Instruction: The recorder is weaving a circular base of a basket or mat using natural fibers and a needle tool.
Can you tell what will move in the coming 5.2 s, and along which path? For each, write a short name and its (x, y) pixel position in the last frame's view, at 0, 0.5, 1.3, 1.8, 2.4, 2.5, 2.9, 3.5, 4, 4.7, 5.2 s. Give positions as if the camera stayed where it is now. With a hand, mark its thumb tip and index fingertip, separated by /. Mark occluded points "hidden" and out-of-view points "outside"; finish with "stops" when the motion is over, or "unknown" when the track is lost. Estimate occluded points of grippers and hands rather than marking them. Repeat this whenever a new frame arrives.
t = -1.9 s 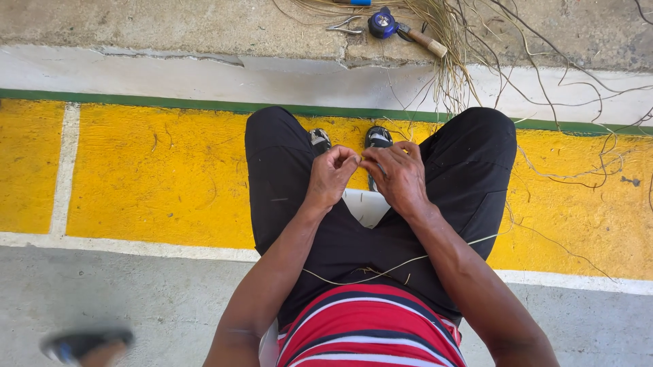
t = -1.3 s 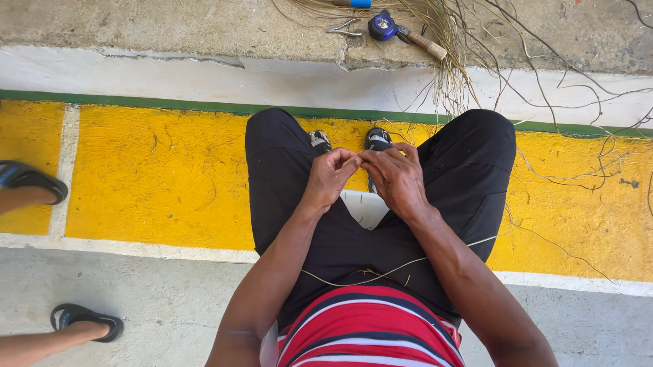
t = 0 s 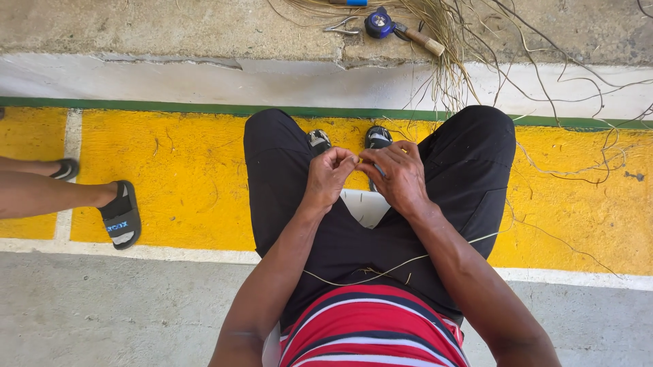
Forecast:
right hand: (360, 168)/(363, 154) (363, 168)/(362, 156) (372, 162)/(368, 155) (374, 164)/(371, 152) (367, 162)/(370, 156) (370, 162)/(372, 157) (372, 166)/(374, 160) (360, 169)/(368, 158) (365, 168)/(364, 157) (365, 168)/(366, 158) (359, 169)/(364, 158)

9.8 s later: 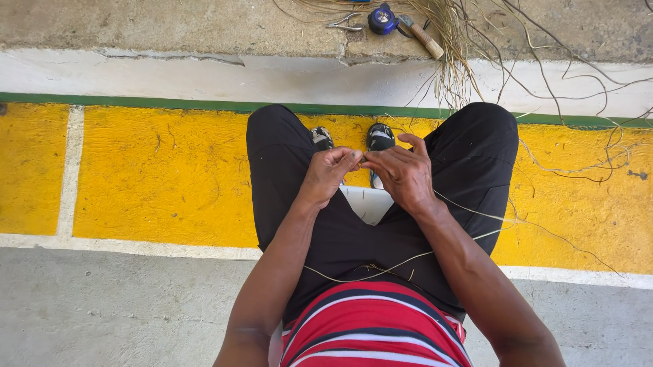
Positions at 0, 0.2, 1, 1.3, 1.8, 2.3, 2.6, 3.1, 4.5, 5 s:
left hand: (358, 156)/(362, 161) (361, 157)/(364, 157) (361, 157)/(364, 157) (360, 156)/(361, 156) (362, 157)/(365, 158) (359, 155)/(364, 158) (362, 156)/(363, 156) (359, 155)/(364, 155) (361, 156)/(363, 148) (369, 164)/(366, 153)

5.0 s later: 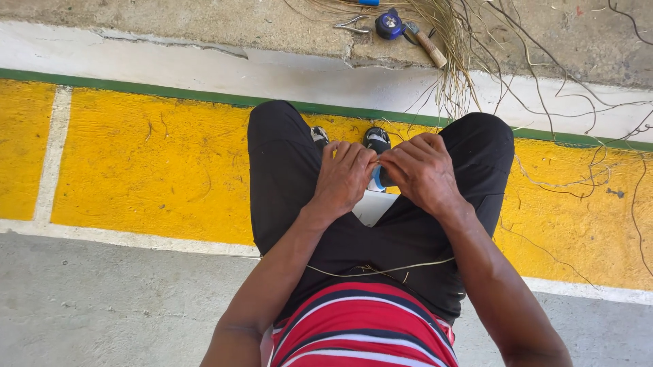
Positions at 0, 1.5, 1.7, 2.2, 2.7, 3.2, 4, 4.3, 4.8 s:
left hand: (375, 164)/(374, 153) (364, 154)/(367, 150) (370, 157)/(373, 149) (378, 170)/(375, 160) (376, 167)/(373, 161) (371, 160)/(373, 156) (368, 159)/(369, 156) (363, 158)/(366, 154) (377, 172)/(374, 162)

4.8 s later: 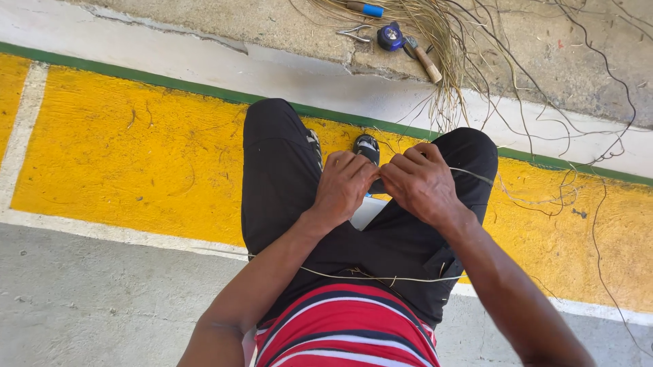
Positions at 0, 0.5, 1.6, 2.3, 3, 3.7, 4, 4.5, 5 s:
thin natural fiber strand: (379, 172) (372, 157) (379, 168) (379, 170) (378, 165) (379, 163) (374, 160) (381, 178) (386, 170)
left hand: (377, 177)/(375, 167) (369, 164)/(369, 159) (378, 172)/(375, 164) (377, 174)/(374, 165) (371, 163)/(374, 159) (374, 168)/(373, 166) (366, 166)/(369, 160) (381, 185)/(379, 174) (383, 179)/(379, 173)
right hand: (387, 174)/(389, 171) (377, 163)/(379, 160) (383, 174)/(387, 168) (384, 177)/(386, 169) (388, 164)/(390, 164) (383, 173)/(384, 169) (375, 168)/(375, 167) (388, 182)/(389, 177) (393, 178)/(393, 170)

